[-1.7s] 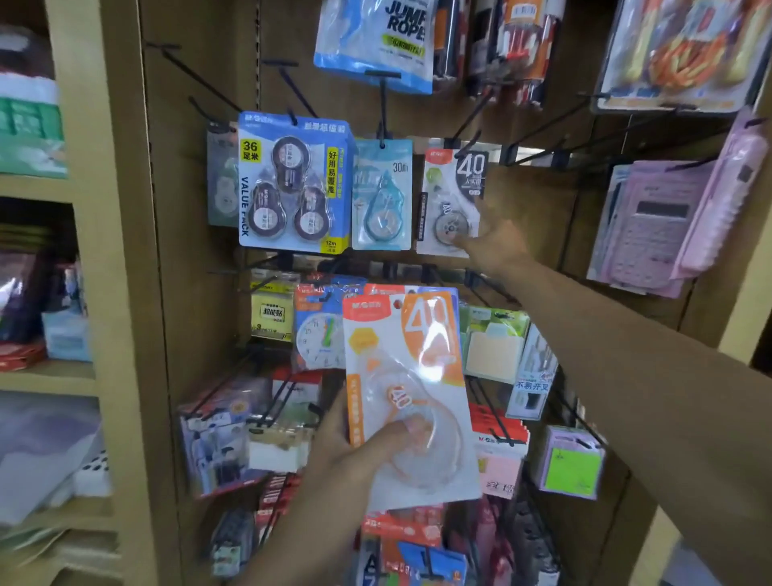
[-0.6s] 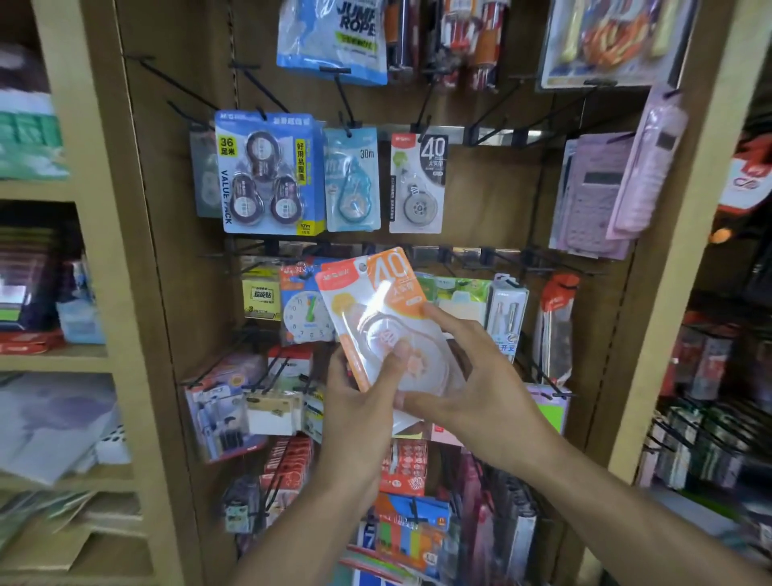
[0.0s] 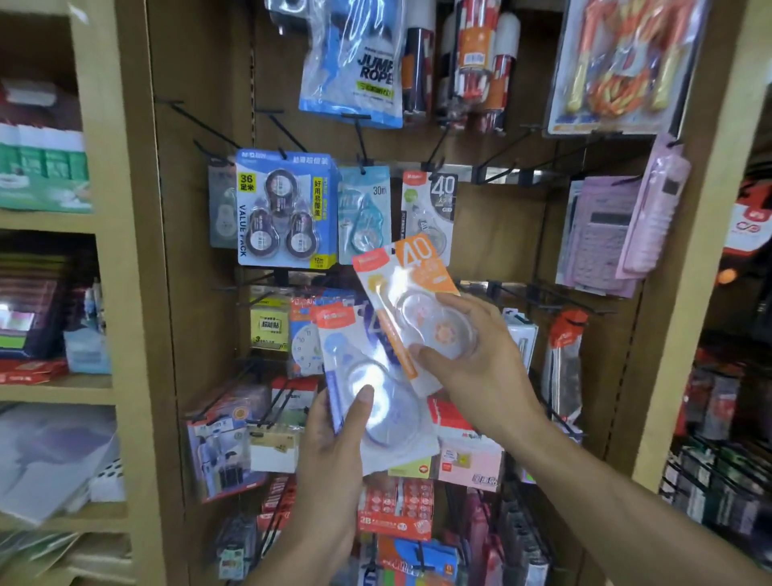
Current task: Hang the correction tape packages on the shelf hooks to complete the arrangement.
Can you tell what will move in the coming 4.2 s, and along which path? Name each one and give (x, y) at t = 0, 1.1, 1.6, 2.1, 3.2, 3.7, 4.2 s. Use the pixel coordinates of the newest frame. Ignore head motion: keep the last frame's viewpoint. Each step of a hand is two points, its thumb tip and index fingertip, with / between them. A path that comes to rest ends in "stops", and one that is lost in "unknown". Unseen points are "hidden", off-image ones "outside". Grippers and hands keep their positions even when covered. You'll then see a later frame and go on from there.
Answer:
orange 40m correction tape pack: (419, 314) (422, 216) (409, 226) (409, 226) (409, 226) (409, 226) hidden
blue and white 40m correction tape pack: (374, 389) hidden (385, 375) (432, 373) (445, 208) (435, 218) (421, 223)
blue and white 40m correction tape pack: hidden hidden (338, 353) (376, 362) (371, 377) (386, 388) (379, 395)
right hand: (414, 348)/(435, 297) (417, 230)/(442, 200) (430, 246)/(447, 217) (437, 441)/(455, 354) (435, 237)/(447, 200) (422, 247)/(438, 212) (419, 248)/(435, 222)

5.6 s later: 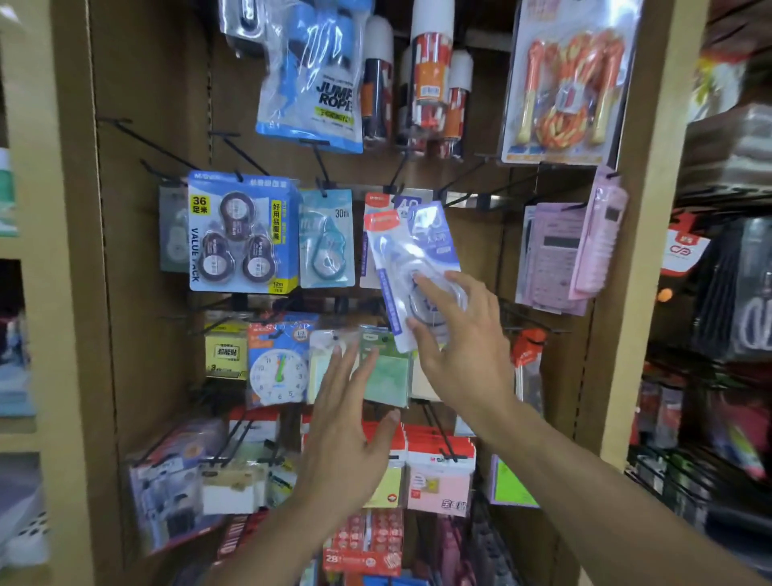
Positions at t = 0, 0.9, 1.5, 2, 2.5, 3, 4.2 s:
blue and white 40m correction tape pack: (416, 274) (409, 233) (407, 237) (391, 243) (389, 276) hidden hidden
left hand: (398, 404)/(377, 340) (405, 393)/(383, 324) (396, 393)/(379, 325) (366, 420)/(360, 364) (399, 493)/(397, 455) outside outside
right hand: (413, 320)/(420, 276) (400, 266)/(413, 230) (399, 266)/(414, 230) (386, 270)/(389, 234) (405, 290)/(408, 264) outside outside

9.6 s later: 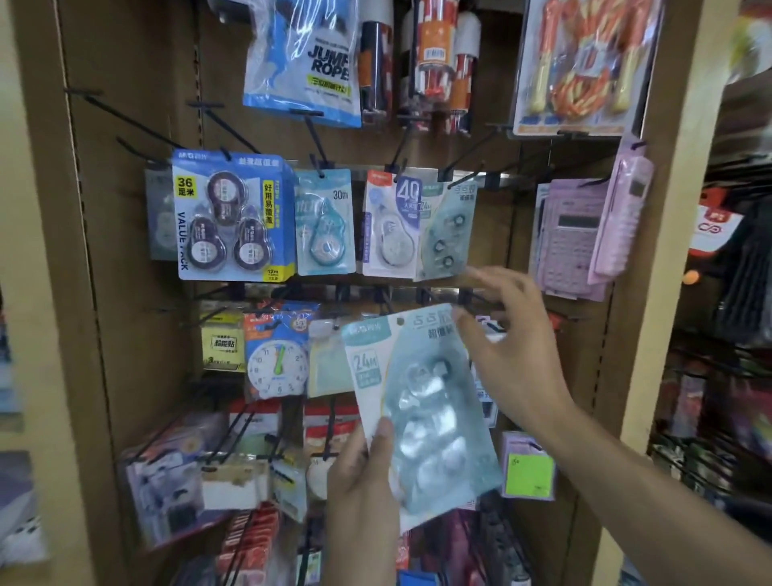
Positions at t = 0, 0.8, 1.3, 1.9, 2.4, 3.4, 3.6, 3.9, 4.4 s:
teal 24m tape value pack: (422, 414) (442, 392) (506, 239) (490, 224) (471, 227) (450, 232) (449, 228) stops
left hand: (393, 413)/(400, 416) (417, 403)/(441, 382) (480, 295)/(453, 253) (455, 309)/(460, 240) (439, 309)/(433, 252) (444, 323)/(396, 270) (440, 280)/(393, 240) (402, 274)/(376, 246) (386, 275)/(366, 237)
right hand: (459, 313)/(466, 272) (436, 498)/(459, 405) (483, 300)/(509, 241) (469, 272)/(499, 218) (448, 264)/(472, 223) (466, 277)/(470, 256) (442, 272)/(449, 253) (420, 287)/(422, 261) (418, 292)/(415, 264)

